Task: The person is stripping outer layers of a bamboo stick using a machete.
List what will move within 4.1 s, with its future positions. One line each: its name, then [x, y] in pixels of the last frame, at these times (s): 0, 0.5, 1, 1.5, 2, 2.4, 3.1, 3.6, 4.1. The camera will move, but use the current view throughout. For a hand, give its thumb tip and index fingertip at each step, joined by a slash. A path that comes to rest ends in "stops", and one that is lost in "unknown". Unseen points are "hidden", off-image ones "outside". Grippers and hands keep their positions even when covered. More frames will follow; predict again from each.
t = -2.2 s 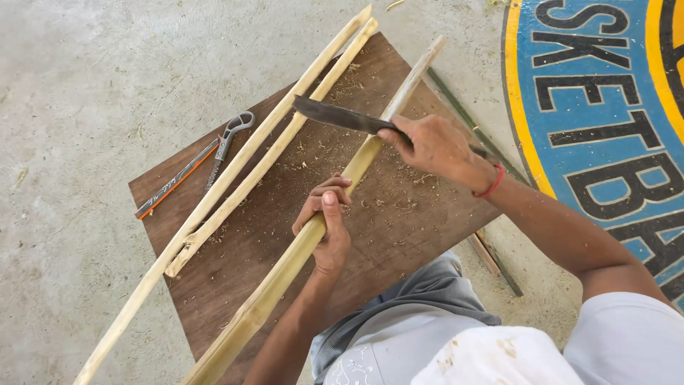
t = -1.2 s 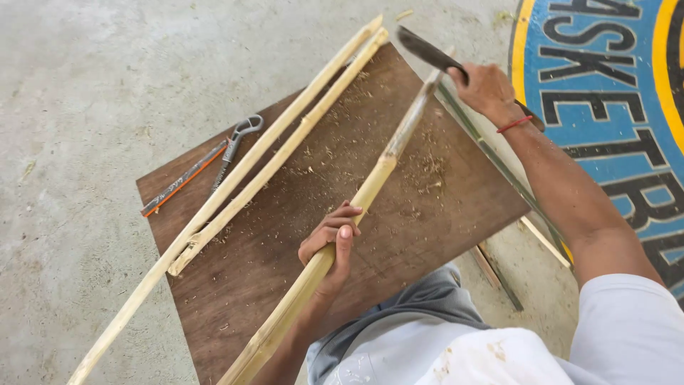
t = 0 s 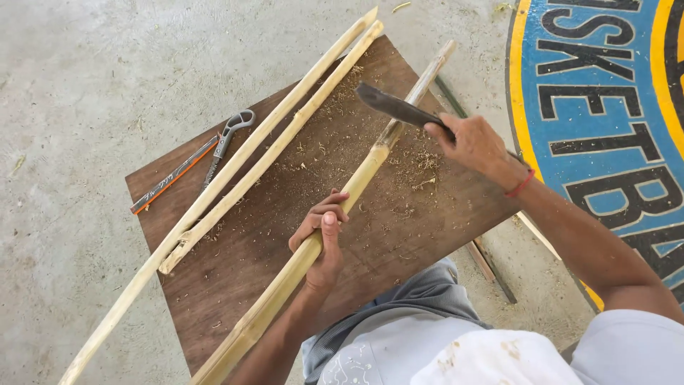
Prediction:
thick yellow-green bamboo stick: [311, 247] [307, 244] [320, 253] [322, 232] [314, 238] [316, 238] [288, 206] [276, 202] [268, 184]
dark-bladed machete: [427, 120] [439, 94] [467, 69] [446, 81] [412, 124] [430, 103] [435, 80] [464, 68] [373, 117]
left hand: [331, 212]/[341, 225] [335, 209]/[341, 223] [362, 227]/[358, 234] [363, 199]/[362, 209] [357, 209]/[354, 217] [359, 208]/[358, 213] [305, 179]/[315, 181] [281, 180]/[288, 182] [272, 164]/[282, 160]
right hand: [431, 127]/[443, 131] [439, 104]/[455, 111] [464, 71]/[478, 82] [446, 92]/[459, 102] [412, 134]/[429, 139] [429, 108]/[444, 124] [433, 83]/[441, 93] [458, 70]/[465, 80] [373, 129]/[388, 138]

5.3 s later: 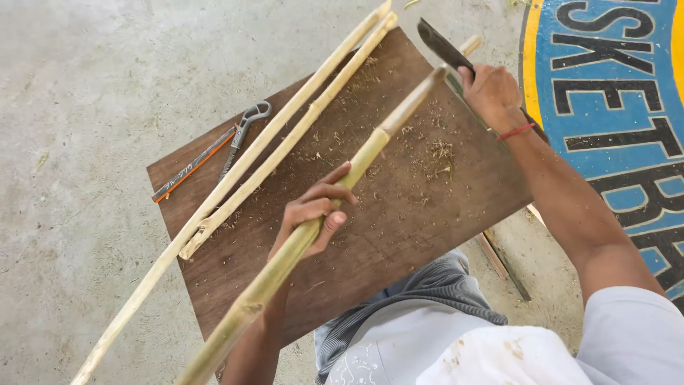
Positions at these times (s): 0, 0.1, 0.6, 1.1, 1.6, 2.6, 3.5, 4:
thick yellow-green bamboo stick: [309, 227] [315, 229] [314, 216] [296, 193] [283, 187] [292, 200] [286, 182] [278, 190]
dark-bladed machete: [464, 66] [455, 71] [489, 67] [418, 96] [404, 110] [425, 80] [385, 109] [463, 58]
left hand: [344, 218]/[341, 215] [356, 222]/[341, 222] [345, 190]/[348, 203] [304, 162]/[325, 169] [291, 162]/[306, 163] [298, 167]/[320, 185] [304, 152]/[312, 153] [282, 160]/[297, 167]
right hand: [458, 66]/[468, 82] [452, 73]/[465, 87] [480, 68]/[487, 83] [420, 101]/[434, 113] [405, 113]/[424, 129] [423, 82]/[434, 96] [384, 115]/[398, 127] [460, 58]/[470, 72]

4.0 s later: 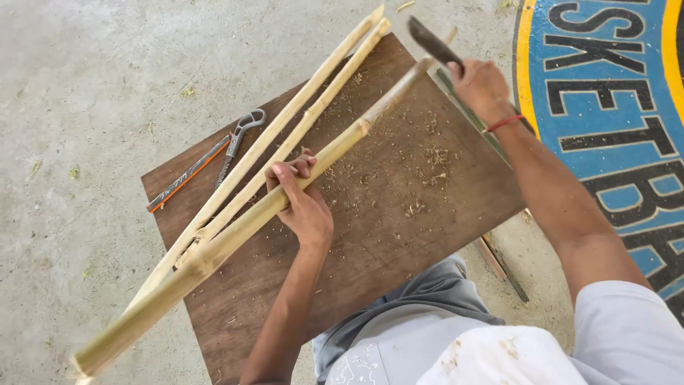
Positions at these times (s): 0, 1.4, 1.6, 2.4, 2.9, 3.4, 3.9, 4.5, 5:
thick yellow-green bamboo stick: [275, 200] [287, 207] [289, 210] [263, 196] [293, 185] [296, 215] [307, 221] [281, 221] [279, 212]
dark-bladed machete: [454, 62] [386, 126] [383, 122] [389, 105] [391, 108] [455, 62] [443, 66] [430, 68] [375, 122]
left hand: [278, 170]/[294, 176] [297, 168]/[309, 171] [296, 169]/[317, 182] [254, 166]/[285, 181] [327, 171]/[313, 162] [336, 196]/[330, 186] [346, 195]/[347, 186] [305, 199]/[300, 188] [309, 180]/[305, 168]
right hand: [451, 63]/[462, 76] [386, 132]/[399, 139] [385, 127]/[398, 137] [389, 112]/[404, 124] [389, 111]/[403, 123] [451, 64]/[462, 76] [440, 70]/[452, 84] [426, 73]/[435, 85] [376, 130]/[396, 138]

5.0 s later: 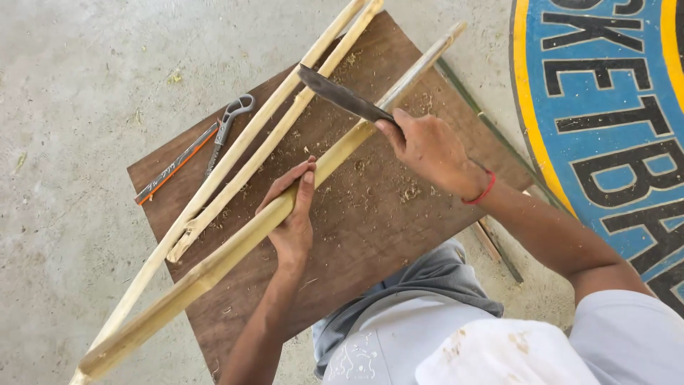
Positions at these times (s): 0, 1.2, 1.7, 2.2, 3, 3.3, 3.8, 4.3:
thick yellow-green bamboo stick: [277, 209] [277, 190] [273, 196] [281, 206] [295, 214] [297, 214] [295, 211] [268, 226]
dark-bladed machete: [379, 115] [461, 63] [389, 103] [377, 134] [407, 123] [404, 121] [388, 144] [465, 47]
left hand: [309, 176]/[305, 163] [278, 171]/[283, 170] [289, 169]/[291, 167] [316, 176]/[313, 166] [340, 181]/[335, 175] [339, 180]/[335, 173] [334, 180]/[331, 173] [279, 212]/[280, 209]
right hand: [381, 124]/[401, 132] [456, 65]/[468, 78] [393, 114]/[405, 124] [387, 136]/[403, 146] [418, 132]/[426, 132] [414, 130]/[421, 128] [405, 147]/[408, 142] [462, 46]/[471, 59]

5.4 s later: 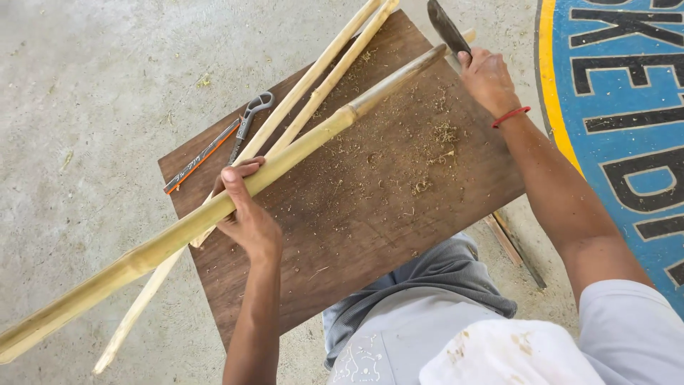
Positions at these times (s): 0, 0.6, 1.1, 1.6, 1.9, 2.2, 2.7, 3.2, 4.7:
thick yellow-green bamboo stick: [246, 188] [252, 192] [271, 226] [275, 226] [286, 228] [284, 226] [268, 214] [235, 193] [253, 207]
dark-bladed machete: [463, 50] [352, 114] [449, 41] [392, 87] [438, 57] [405, 91] [349, 146] [460, 57] [433, 52]
left hand: [230, 172]/[253, 171] [229, 181]/[258, 181] [219, 251]/[254, 253] [219, 249]/[255, 252] [240, 251]/[273, 255] [239, 240]/[271, 246] [218, 232]/[252, 230] [190, 204]/[223, 196] [274, 170]/[290, 176]
right hand: [459, 52]/[469, 63] [352, 123]/[360, 129] [446, 47]/[454, 62] [388, 93]/[403, 97] [438, 63]/[450, 78] [404, 98]/[422, 108] [357, 149]/[376, 153] [458, 57]/[471, 75] [429, 53]/[440, 71]

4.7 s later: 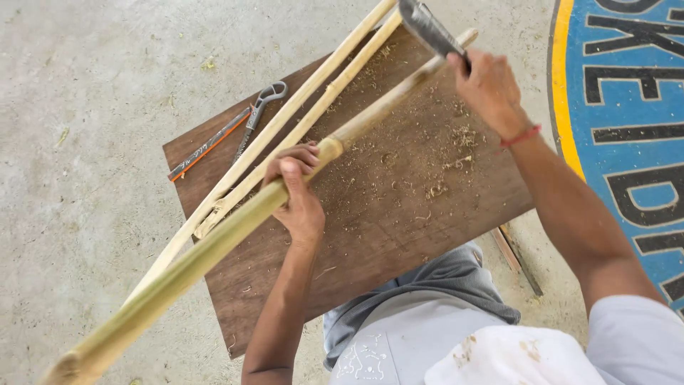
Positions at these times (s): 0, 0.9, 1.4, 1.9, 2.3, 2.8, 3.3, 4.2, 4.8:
thick yellow-green bamboo stick: [262, 203] [279, 194] [292, 200] [301, 224] [297, 225] [295, 218] [290, 219] [282, 212] [290, 215]
dark-bladed machete: [456, 53] [404, 124] [469, 55] [421, 108] [427, 97] [479, 56] [472, 62] [477, 56] [405, 129]
left hand: [286, 167]/[302, 174] [300, 159]/[317, 165] [331, 164]/[324, 158] [319, 174]/[343, 192] [304, 174]/[331, 194] [302, 176]/[329, 196] [291, 180]/[319, 195] [298, 176]/[314, 177] [309, 185]/[324, 192]
right hand: [452, 54]/[462, 73] [402, 133]/[423, 140] [464, 54]/[479, 68] [417, 117]/[436, 126] [427, 105]/[445, 118] [474, 57]/[488, 77] [466, 64]/[483, 80] [470, 55]/[488, 66] [407, 138]/[424, 145]

